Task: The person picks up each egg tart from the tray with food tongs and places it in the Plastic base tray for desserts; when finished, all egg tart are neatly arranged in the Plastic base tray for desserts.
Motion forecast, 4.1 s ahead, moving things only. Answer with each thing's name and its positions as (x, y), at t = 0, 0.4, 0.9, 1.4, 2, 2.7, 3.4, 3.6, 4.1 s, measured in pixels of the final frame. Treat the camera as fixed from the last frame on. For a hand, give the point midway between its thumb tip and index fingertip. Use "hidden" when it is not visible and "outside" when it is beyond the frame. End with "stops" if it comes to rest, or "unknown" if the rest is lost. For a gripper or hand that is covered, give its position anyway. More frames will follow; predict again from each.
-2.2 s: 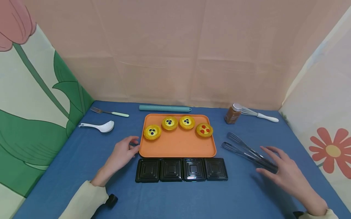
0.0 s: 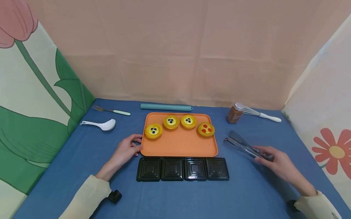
metal food tongs: (248, 148) (248, 146) (239, 142) (232, 140) (231, 138) (237, 143) (248, 166) (250, 172) (253, 182)
egg tart with red strawberry topping: (206, 130) (206, 130) (206, 130) (206, 130) (206, 129) (209, 131) (213, 147) (215, 153) (217, 163)
right hand: (251, 152) (251, 151) (242, 147) (236, 144) (235, 144) (241, 149) (251, 171) (254, 179) (257, 189)

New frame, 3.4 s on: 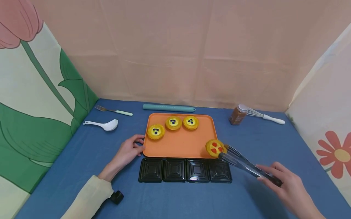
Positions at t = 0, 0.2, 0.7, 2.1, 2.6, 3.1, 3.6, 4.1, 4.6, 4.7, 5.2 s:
metal food tongs: (251, 168) (254, 174) (257, 185) (261, 181) (255, 163) (237, 147) (222, 138) (216, 134) (213, 132) stops
egg tart with red strawberry topping: (216, 148) (217, 155) (219, 164) (220, 168) stops
right hand: (254, 173) (257, 182) (260, 192) (265, 186) (256, 168) (241, 153) (228, 145) (222, 140) (218, 137) stops

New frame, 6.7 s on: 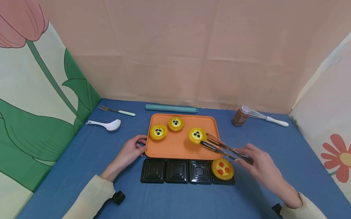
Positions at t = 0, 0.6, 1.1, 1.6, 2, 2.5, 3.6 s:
metal food tongs: (227, 150) (236, 173) (239, 179) (242, 182) (236, 170) (221, 149) (201, 133)
egg tart with blueberries: (197, 136) (200, 156) (198, 164) (202, 168) stops
right hand: (232, 157) (241, 181) (243, 187) (247, 189) (240, 176) (226, 154) (207, 137)

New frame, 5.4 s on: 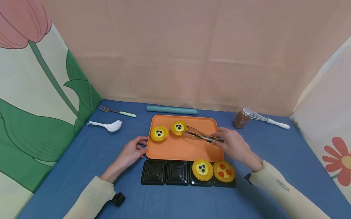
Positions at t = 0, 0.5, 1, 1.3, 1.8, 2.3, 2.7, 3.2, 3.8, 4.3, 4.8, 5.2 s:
metal food tongs: (203, 136) (210, 147) (215, 165) (213, 174) (211, 175) (212, 177) (214, 176) (212, 163) (198, 148) (188, 137) (184, 136) (183, 136)
egg tart with blueberries: (179, 128) (180, 137) (180, 153) (177, 163) (176, 167) (177, 168) (180, 170) stops
right hand: (209, 141) (215, 153) (222, 171) (220, 179) (216, 181) (218, 181) (221, 182) (217, 169) (205, 152) (194, 141) (190, 139) (188, 139)

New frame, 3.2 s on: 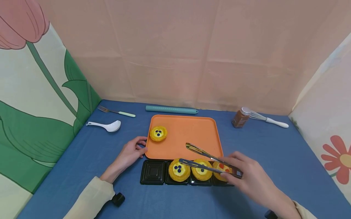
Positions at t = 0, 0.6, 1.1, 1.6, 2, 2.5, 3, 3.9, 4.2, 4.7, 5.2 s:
metal food tongs: (211, 162) (197, 148) (187, 137) (183, 136) (182, 135) (181, 136) (180, 136) (185, 136) (186, 146) (184, 163) (181, 168)
egg tart with blueberries: (158, 134) (158, 134) (158, 134) (158, 134) (157, 133) (157, 133) (157, 132) (159, 131) (157, 141) (152, 163) (150, 169)
right hand: (217, 169) (204, 152) (193, 141) (189, 138) (188, 138) (187, 139) (186, 139) (192, 140) (194, 150) (192, 166) (189, 169)

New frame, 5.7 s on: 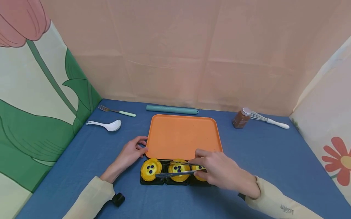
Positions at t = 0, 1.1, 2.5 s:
metal food tongs: (182, 169) (186, 166) (250, 152)
right hand: (189, 170) (194, 169) (255, 158)

